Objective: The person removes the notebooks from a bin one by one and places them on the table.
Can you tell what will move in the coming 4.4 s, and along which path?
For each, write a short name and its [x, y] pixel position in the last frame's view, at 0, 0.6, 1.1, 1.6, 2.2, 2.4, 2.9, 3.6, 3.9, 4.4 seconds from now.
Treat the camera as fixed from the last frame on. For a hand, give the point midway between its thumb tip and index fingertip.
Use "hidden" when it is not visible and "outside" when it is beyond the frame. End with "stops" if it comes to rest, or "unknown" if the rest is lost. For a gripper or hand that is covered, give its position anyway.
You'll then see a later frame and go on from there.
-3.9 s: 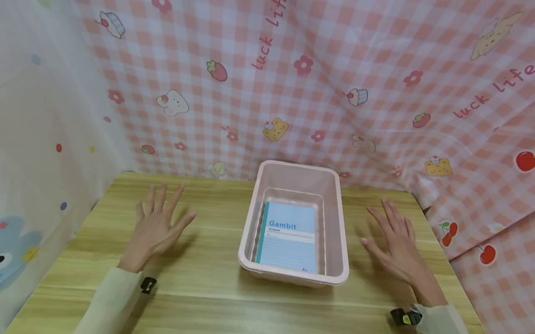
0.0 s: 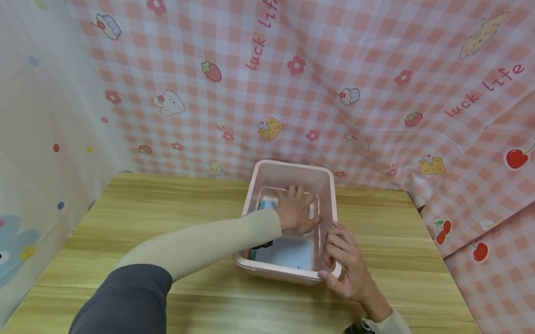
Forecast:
light blue Gambit notebook: [283, 239] [283, 239] [283, 239] [284, 238] [285, 237] [285, 237] [285, 234] [289, 222] [295, 212] [292, 175]
left hand: [315, 202] [309, 201] [307, 202] [307, 205] [303, 206] [304, 205] [307, 207] [312, 191] [315, 179] [306, 139]

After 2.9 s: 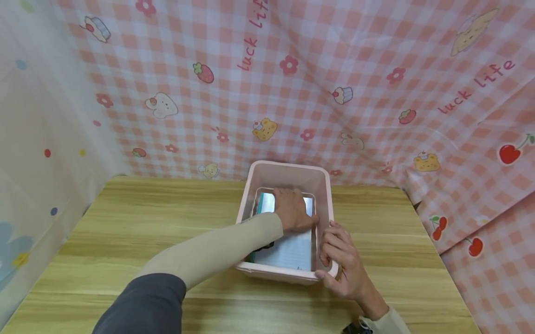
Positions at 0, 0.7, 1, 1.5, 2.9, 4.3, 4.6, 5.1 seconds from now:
light blue Gambit notebook: [282, 235] [285, 223] [289, 213] [285, 176] [208, 183] [213, 218] [208, 216] [207, 214]
left hand: [303, 207] [308, 191] [310, 178] [300, 139] [219, 143] [236, 185] [231, 188] [229, 185]

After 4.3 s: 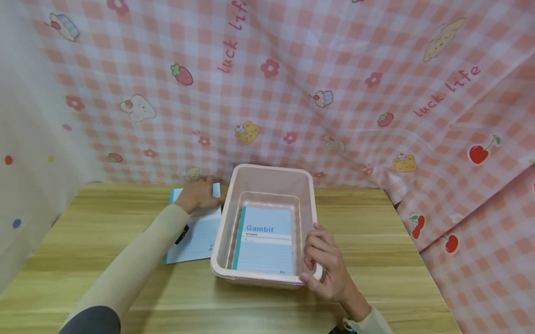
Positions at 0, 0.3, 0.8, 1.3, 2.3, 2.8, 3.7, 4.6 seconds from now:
left hand: [220, 190] [214, 192] [213, 189] [217, 187] [242, 155] [273, 151] [301, 190] [293, 203]

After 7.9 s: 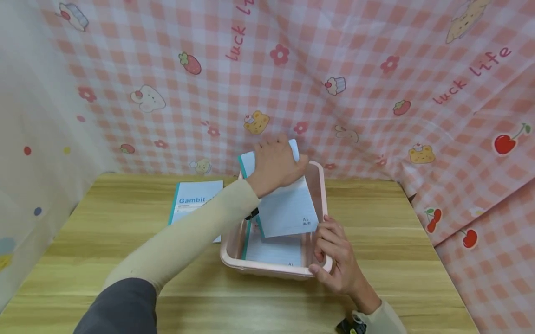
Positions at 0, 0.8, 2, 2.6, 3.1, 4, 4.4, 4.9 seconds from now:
light blue Gambit notebook: [280, 192] [232, 153] [162, 198] [146, 210] [144, 214] [140, 218] stops
left hand: [292, 156] [229, 109] [180, 157] [178, 178] [178, 184] [186, 171] [198, 157] [229, 153]

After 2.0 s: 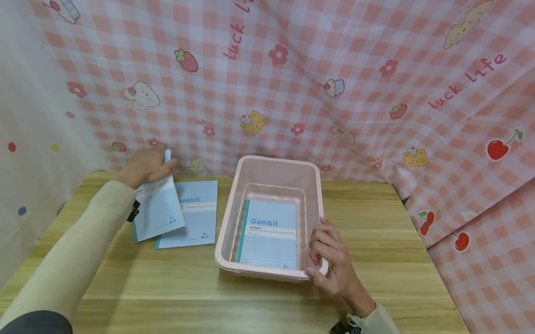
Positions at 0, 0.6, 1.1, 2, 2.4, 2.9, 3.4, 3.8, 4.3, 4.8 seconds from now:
light blue Gambit notebook: [155, 199] [139, 211] [136, 216] [133, 220] stops
left hand: [174, 156] [172, 178] [172, 183] [180, 170] [193, 157] [225, 153] [266, 150] [297, 157] [312, 183] [304, 192]

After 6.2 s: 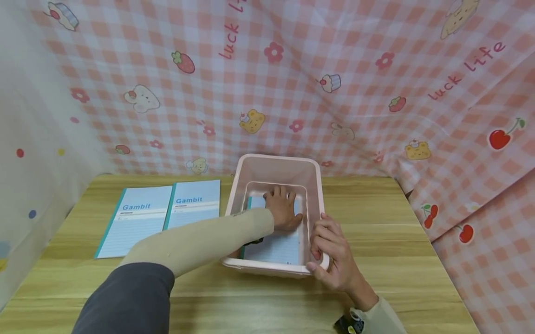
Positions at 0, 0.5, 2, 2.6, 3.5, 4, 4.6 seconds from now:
light blue Gambit notebook: [272, 234] [272, 231] [277, 202] [263, 164] [199, 189] [178, 234] [179, 281]
left hand: [295, 202] [296, 202] [293, 168] [269, 122] [202, 134] [190, 183] [215, 235]

